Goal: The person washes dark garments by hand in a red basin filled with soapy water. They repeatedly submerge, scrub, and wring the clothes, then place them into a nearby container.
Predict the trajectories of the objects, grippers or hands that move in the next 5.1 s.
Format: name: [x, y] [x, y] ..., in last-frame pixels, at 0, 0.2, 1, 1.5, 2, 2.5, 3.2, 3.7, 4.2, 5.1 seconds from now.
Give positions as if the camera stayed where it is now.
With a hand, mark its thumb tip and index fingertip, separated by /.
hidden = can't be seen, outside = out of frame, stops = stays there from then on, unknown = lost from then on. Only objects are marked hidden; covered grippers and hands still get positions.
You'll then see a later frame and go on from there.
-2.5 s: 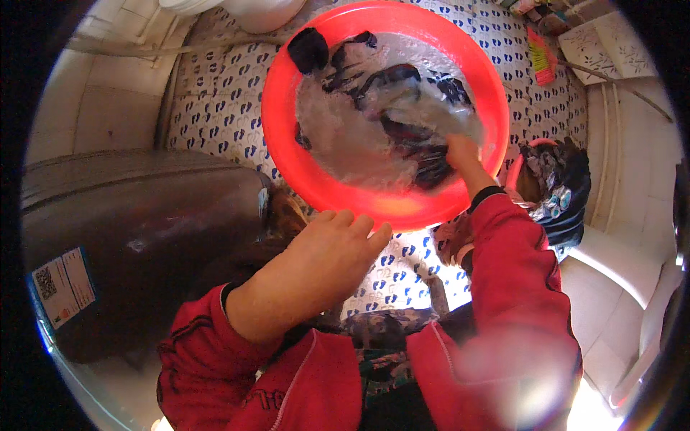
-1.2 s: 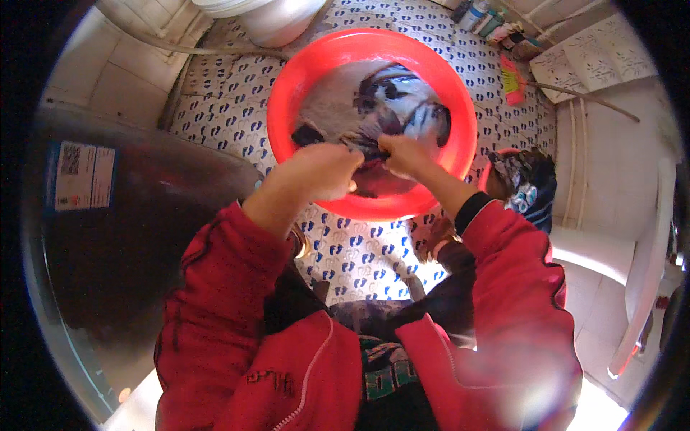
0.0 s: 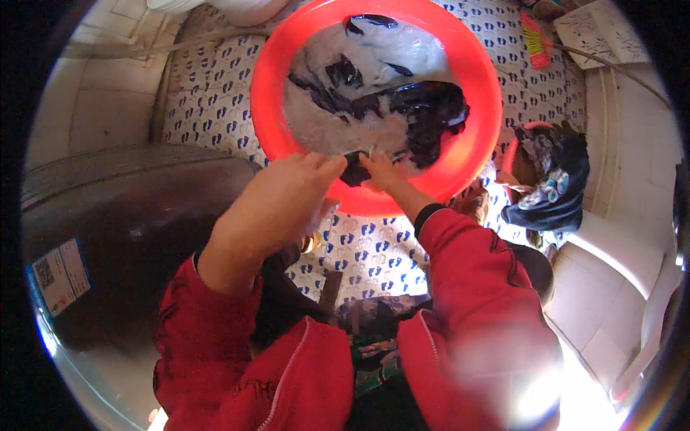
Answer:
dark wet garment with red patches: [404, 110] [398, 111] [419, 97] [395, 80] [383, 108] [409, 204] [436, 167] [405, 124] [388, 99] [428, 65]
left hand: [327, 204]/[334, 167] [323, 212]/[333, 174] [334, 202]/[340, 165] [323, 216]/[333, 173] [334, 211]/[342, 179] [356, 160]/[357, 96] [375, 132]/[372, 120] [360, 128]/[340, 119] [366, 125]/[358, 123] [385, 129]/[389, 118]
right hand: [366, 176]/[361, 149] [381, 166]/[383, 162] outside [362, 143]/[361, 128] [380, 146]/[386, 142] [402, 78]/[403, 91] [453, 63]/[456, 70] [392, 138]/[413, 118] [386, 119]/[385, 115] [398, 85]/[408, 72]

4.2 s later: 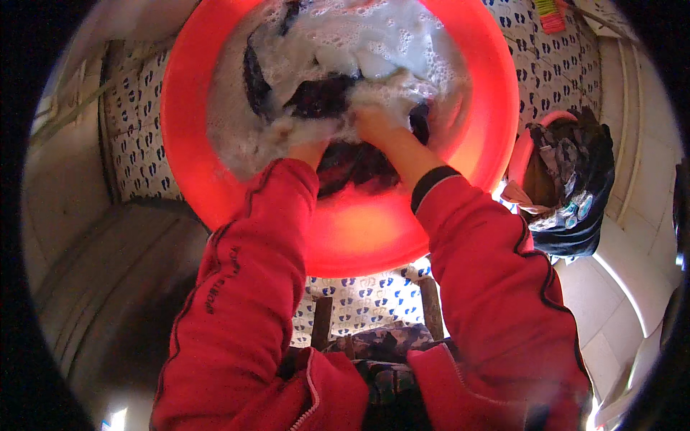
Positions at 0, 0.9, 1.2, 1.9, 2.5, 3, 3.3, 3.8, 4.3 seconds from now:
dark wet garment with red patches: [347, 145] [419, 123] [380, 144] [356, 164] [339, 173] [410, 169] [424, 184] [430, 150] [397, 176]
left hand: [339, 127]/[329, 122] [359, 149]/[364, 130] [318, 130]/[306, 109] [319, 114]/[314, 101] [271, 113]/[258, 109] [378, 202]/[366, 189] [346, 145]/[330, 128] [362, 154]/[355, 141] [354, 124]/[342, 116]
right hand: [364, 119]/[362, 114] [373, 80]/[388, 54] [355, 157]/[356, 115] [349, 115]/[347, 105] [354, 180]/[350, 154] [327, 127]/[327, 96] [395, 155]/[384, 137] [384, 166]/[387, 163] [390, 149]/[388, 132]

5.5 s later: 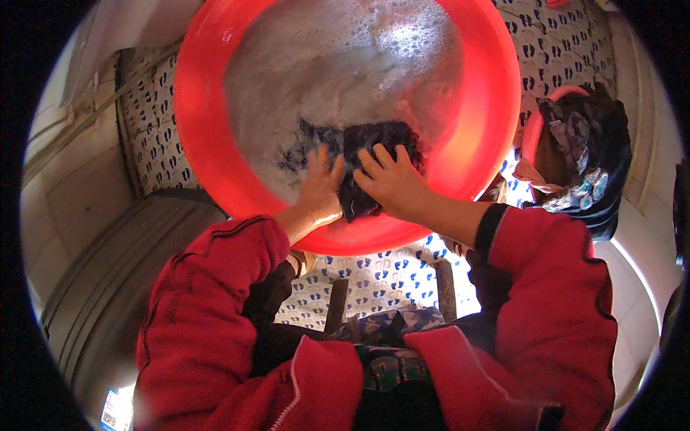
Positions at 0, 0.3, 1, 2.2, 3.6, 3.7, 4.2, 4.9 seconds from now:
dark wet garment with red patches: [358, 156] [351, 134] [353, 163] [366, 142] [360, 148] [356, 147] [358, 151] [368, 137]
left hand: [351, 193]/[338, 154] [329, 174]/[331, 144] [326, 139]/[334, 118] [340, 127]/[339, 109] [336, 107]/[330, 105] [332, 105]/[326, 103] [344, 101]/[351, 101] [375, 163]/[366, 151]
right hand: [377, 192]/[359, 171] [351, 167]/[342, 156] [355, 136]/[345, 121] [371, 91]/[370, 74] [343, 114]/[349, 93] [340, 111]/[347, 90] [385, 220]/[372, 191] [375, 164]/[376, 147]

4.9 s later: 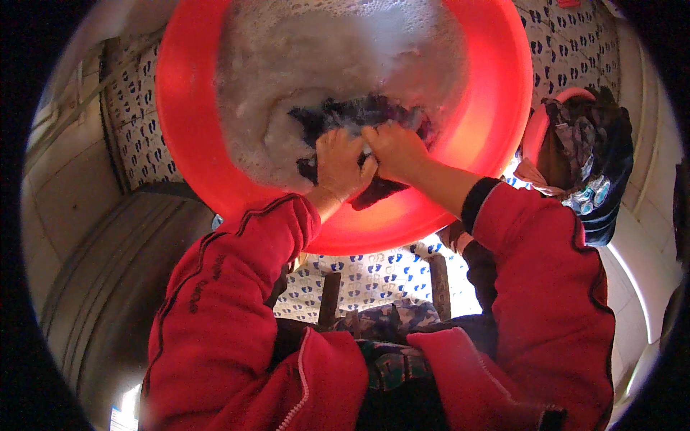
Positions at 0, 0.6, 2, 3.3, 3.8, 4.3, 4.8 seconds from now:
dark wet garment with red patches: [364, 129] [363, 155] [326, 325] [326, 298] outside [305, 359] [370, 341]
left hand: [371, 158]/[362, 145] [361, 105]/[351, 96] [227, 341]/[244, 325] [98, 290]/[89, 261] unknown
right hand: [371, 158]/[373, 140] [354, 126]/[358, 98] [350, 302]/[356, 295] [493, 259]/[489, 219] unknown

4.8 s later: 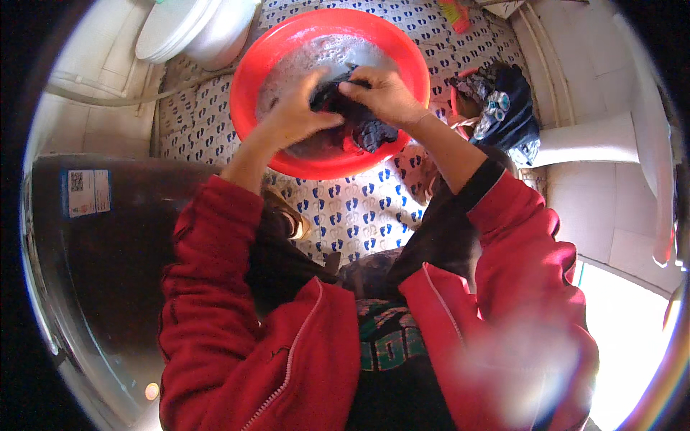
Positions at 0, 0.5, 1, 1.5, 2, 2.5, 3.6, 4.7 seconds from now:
dark wet garment with red patches: [350, 110] [330, 110] [311, 112] [316, 116] [321, 86] [341, 106] [331, 147] [342, 151]
left hand: [334, 116]/[325, 69] [316, 98]/[317, 89] [292, 90]/[298, 79] [302, 95]/[306, 83] [216, 61]/[218, 54] [258, 50]/[255, 55] [302, 131]/[309, 130] [315, 147]/[323, 142]
right hand: [341, 89]/[344, 88] [370, 130]/[364, 109] [346, 137]/[340, 129] [354, 122]/[345, 116] [392, 21]/[389, 22] [394, 75]/[398, 84] [504, 189]/[502, 192] [546, 198]/[545, 189]

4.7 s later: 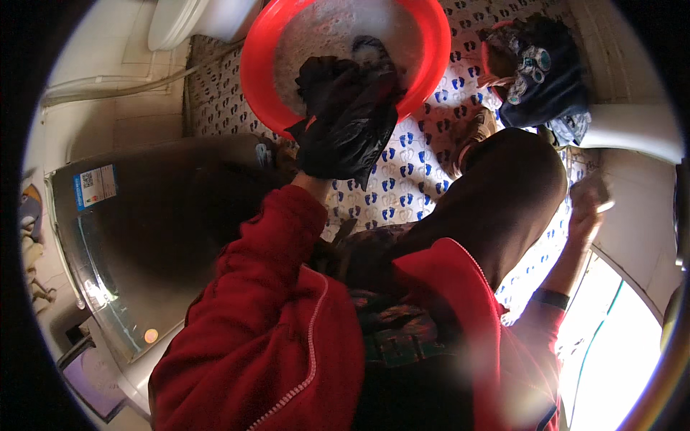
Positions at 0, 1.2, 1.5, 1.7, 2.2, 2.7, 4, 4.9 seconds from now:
dark wet garment with red patches: [347, 113] [311, 97] [324, 91] [340, 92] [351, 94] [349, 91] [346, 89] [347, 104]
pale soap bar: [593, 194] [342, 116] [307, 138] [336, 122] [349, 123] [322, 125] [350, 130] [398, 123]
left hand: [315, 111]/[329, 105] [320, 85]/[338, 70] [365, 109]/[374, 97] [395, 137]/[396, 122] [390, 157]/[398, 143] [397, 159]/[398, 140] [319, 116]/[337, 105] [305, 137]/[323, 132]
right hand: [594, 194]/[596, 182] [319, 133]/[340, 116] [318, 150]/[313, 119] [341, 140]/[339, 111] [359, 140]/[345, 121] [334, 134]/[321, 117] [337, 145]/[359, 117] [387, 120]/[394, 112]

